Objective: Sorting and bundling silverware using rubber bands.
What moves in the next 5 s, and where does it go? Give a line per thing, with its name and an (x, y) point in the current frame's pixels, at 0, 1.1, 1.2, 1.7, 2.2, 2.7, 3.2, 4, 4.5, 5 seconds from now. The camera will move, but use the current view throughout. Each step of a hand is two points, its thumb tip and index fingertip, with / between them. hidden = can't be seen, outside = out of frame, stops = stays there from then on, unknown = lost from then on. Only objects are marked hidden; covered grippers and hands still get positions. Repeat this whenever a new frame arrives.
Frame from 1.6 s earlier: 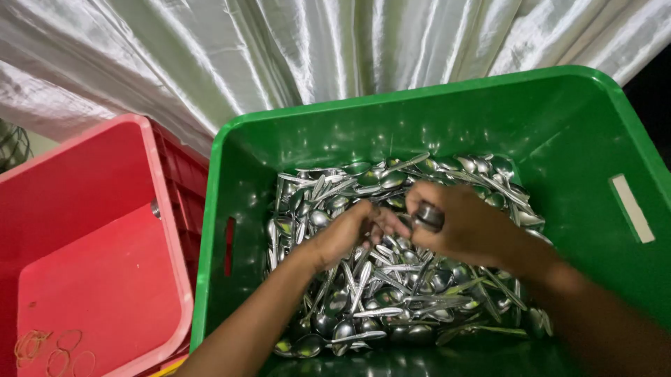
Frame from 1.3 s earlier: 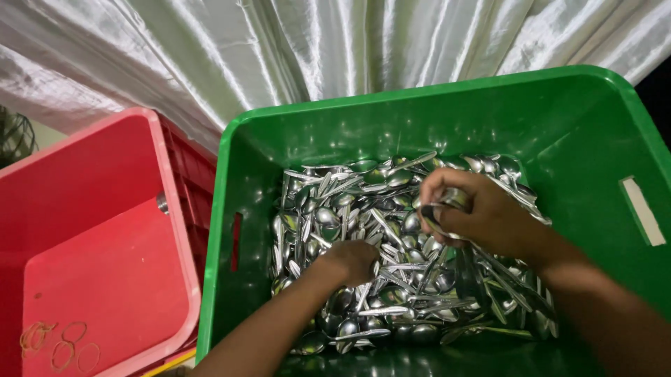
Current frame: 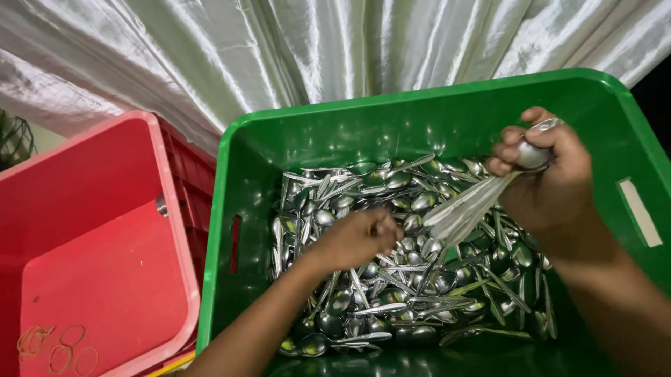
stacked bunch of metal spoons: (493, 186) (452, 217) (451, 218) (499, 187) (420, 240) (441, 233) (466, 210) (468, 195) (477, 209) (475, 213)
left hand: (392, 235)/(397, 244) (406, 205)/(399, 205) (420, 219)/(417, 217) (374, 273)/(376, 254) (404, 224)/(411, 185) (388, 251)/(378, 252) (386, 267)/(382, 264) (388, 217)/(390, 222) (313, 210)/(305, 186) (332, 190)/(337, 181)
right hand: (533, 137)/(531, 115) (458, 146)/(459, 158) (453, 153)/(453, 163) (523, 134)/(517, 121) (409, 264)/(407, 232) (427, 246)/(399, 213) (446, 179)/(449, 161) (494, 158)/(498, 132) (494, 158)/(493, 131) (464, 168)/(464, 156)

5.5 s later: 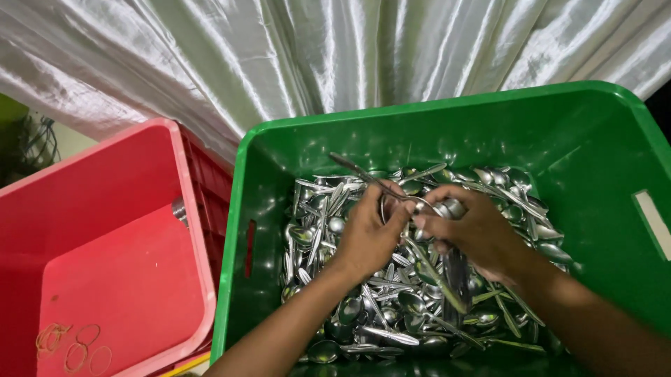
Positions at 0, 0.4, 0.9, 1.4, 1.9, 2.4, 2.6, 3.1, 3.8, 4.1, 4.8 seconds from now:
stacked bunch of metal spoons: (453, 246) (475, 209) (464, 217) (456, 256) (495, 212) (489, 198) (497, 189) (488, 197) (456, 231) (452, 249) (464, 230)
left hand: (407, 207)/(400, 198) (362, 194)/(354, 169) (435, 248)/(439, 260) (427, 163)/(440, 168) (388, 254)/(400, 245) (446, 182)/(454, 186) (427, 245)/(420, 232) (435, 283)/(427, 273) (410, 209)/(407, 198) (403, 168)/(409, 178) (412, 290)/(404, 277)
right hand: (420, 224)/(423, 208) (459, 203)/(458, 180) (463, 188)/(455, 182) (455, 205)/(443, 187) (482, 175)/(483, 158) (487, 155)/(499, 133) (519, 143)/(536, 119) (489, 162)/(495, 132) (419, 232)/(417, 199) (438, 216)/(418, 183) (445, 205)/(441, 185)

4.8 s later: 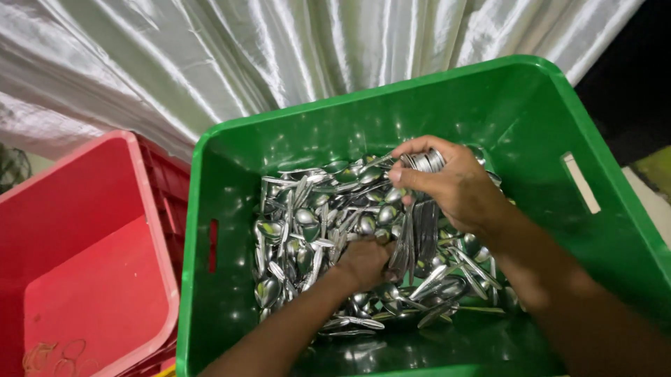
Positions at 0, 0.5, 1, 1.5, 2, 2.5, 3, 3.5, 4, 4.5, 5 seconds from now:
stacked bunch of metal spoons: (418, 207) (426, 209) (416, 212) (431, 190) (414, 207) (392, 219) (435, 166) (444, 171) (403, 201) (389, 218) (423, 181)
left hand: (390, 273)/(383, 260) (358, 198)/(364, 195) (367, 173)/(365, 162) (393, 274)/(385, 274) (371, 189)/(366, 181) (368, 165)/(356, 167) (449, 252)/(440, 251) (391, 218)/(391, 215) (383, 190)/(388, 219) (372, 194)/(391, 243) (362, 189)/(375, 218)
right hand: (396, 185)/(394, 166) (391, 193)/(394, 168) (396, 191)/(392, 168) (413, 151)/(414, 122) (382, 205)/(383, 178) (376, 180)/(372, 159) (474, 105)/(463, 91) (466, 106)/(459, 94) (373, 180)/(389, 149) (359, 187)/(365, 172) (444, 108)/(447, 111)

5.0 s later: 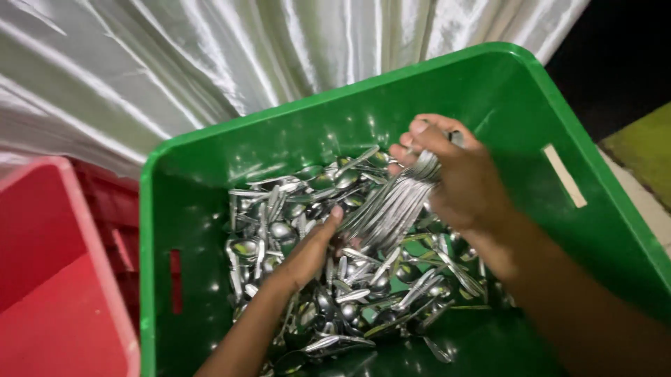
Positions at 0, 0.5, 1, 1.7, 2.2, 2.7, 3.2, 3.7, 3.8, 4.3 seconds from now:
stacked bunch of metal spoons: (404, 194) (399, 205) (394, 211) (397, 206) (500, 153) (471, 161) (413, 225) (430, 234) (431, 240) (392, 270)
left hand: (340, 206)/(357, 233) (376, 242)/(372, 243) (382, 258)/(380, 276) (423, 255)/(410, 278) (414, 228)/(398, 230) (417, 225)/(413, 226) (368, 219)/(369, 214) (361, 223)/(343, 219) (358, 228)/(340, 227) (372, 237)/(354, 200)
right hand: (419, 118)/(422, 118) (390, 159)/(391, 147) (382, 168)/(381, 156) (364, 195)/(366, 152) (474, 124)/(490, 98) (440, 152)/(449, 121) (385, 233)/(382, 196) (406, 215)/(401, 190) (410, 229)/(403, 202) (386, 272)/(373, 245)

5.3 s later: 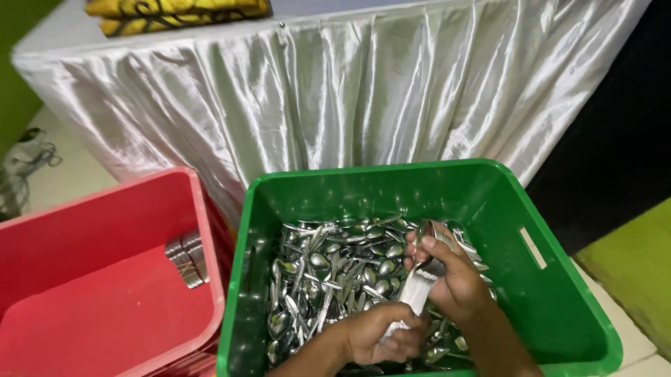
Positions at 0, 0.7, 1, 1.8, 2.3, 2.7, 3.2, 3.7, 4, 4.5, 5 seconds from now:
stacked bunch of metal spoons: (419, 283) (377, 325) (391, 266) (378, 235) (383, 259) (383, 243) (370, 242) (365, 245) (372, 248) (352, 244) (362, 251)
small bunch of metal spoons: hidden hidden hidden hidden hidden hidden (437, 213) (414, 229) (403, 239) (383, 249) (414, 237)
left hand: (412, 326)/(406, 328) (373, 361)/(378, 376) (363, 223)/(380, 272) (303, 193)/(367, 204) (390, 237)/(400, 247) (397, 238)/(401, 238) (384, 236)/(384, 245) (381, 233)/(374, 245) (389, 243)/(380, 244) (365, 239)/(373, 238) (385, 249)/(372, 257)
right hand: (426, 245)/(422, 227) (395, 324)/(379, 296) (386, 308)/(387, 288) (391, 247)/(392, 228) (388, 209)/(389, 173) (392, 211)/(381, 192) (432, 203)/(422, 193) (419, 223)/(414, 213) (389, 225)/(385, 227) (376, 264)/(364, 229) (401, 224)/(397, 215)

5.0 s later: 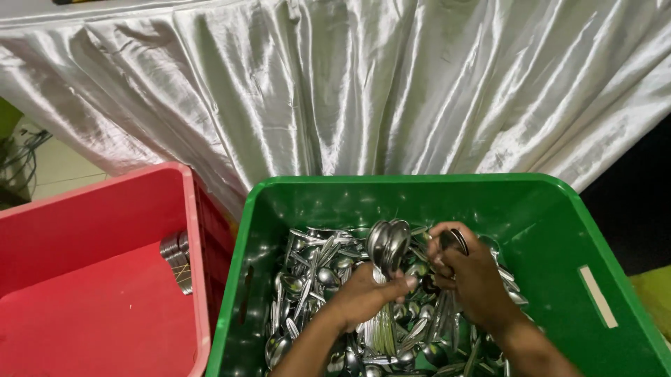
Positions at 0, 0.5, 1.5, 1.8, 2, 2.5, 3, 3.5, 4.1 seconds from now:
stacked bunch of metal spoons: (384, 279) (387, 280) (383, 285) (389, 293) (384, 286) (389, 278) (381, 269) (384, 269) (387, 272)
small bunch of metal spoons: (451, 270) (434, 278) (471, 253) (439, 270) (443, 259) (441, 271) (442, 257) (436, 265) (448, 260)
left hand: (413, 283)/(394, 283) (409, 273)/(406, 294) (402, 278)/(412, 292) (412, 286)/(410, 308) (408, 277)/(406, 297) (403, 268)/(388, 284) (385, 260)/(390, 273) (399, 258)/(384, 273) (397, 262)/(394, 282)
right hand: (435, 251)/(430, 239) (414, 256)/(411, 243) (479, 230)/(477, 221) (408, 275)/(415, 264) (447, 247)/(444, 240) (428, 243)/(428, 248) (444, 242)/(439, 233) (419, 247)/(417, 240) (457, 228)/(446, 214)

